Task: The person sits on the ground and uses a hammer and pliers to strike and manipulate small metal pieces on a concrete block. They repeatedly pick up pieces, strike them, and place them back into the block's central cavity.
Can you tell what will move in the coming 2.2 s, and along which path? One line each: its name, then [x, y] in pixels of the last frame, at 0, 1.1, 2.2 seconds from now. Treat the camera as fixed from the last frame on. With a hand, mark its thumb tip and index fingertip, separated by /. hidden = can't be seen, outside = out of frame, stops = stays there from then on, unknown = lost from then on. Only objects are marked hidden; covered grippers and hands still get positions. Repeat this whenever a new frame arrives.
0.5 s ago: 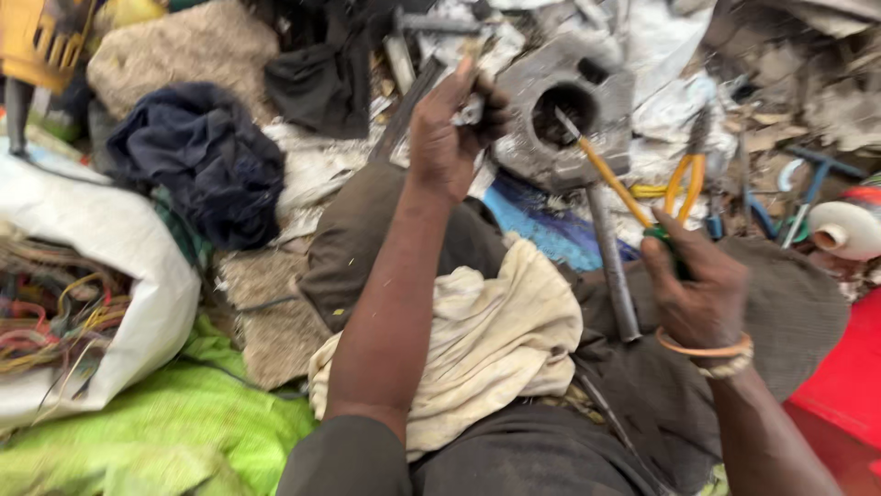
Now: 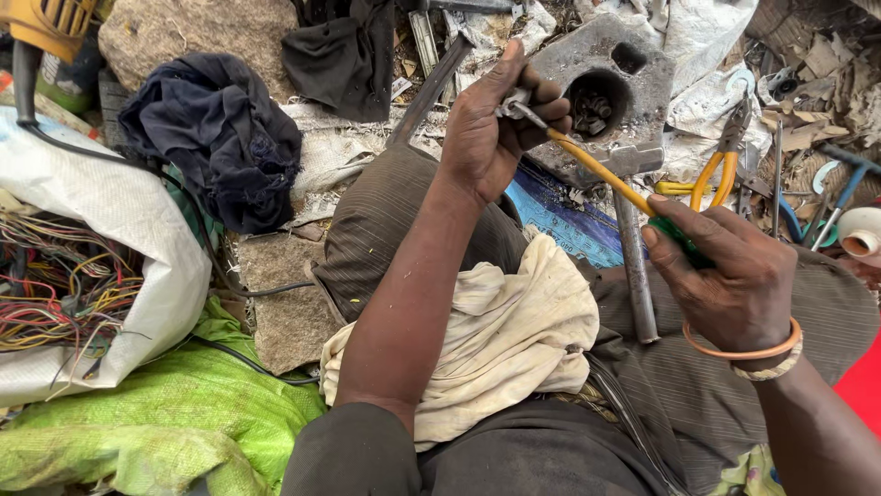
right hand: [647, 235]/[660, 196] [644, 244]/[654, 204] [633, 219]/[631, 186]

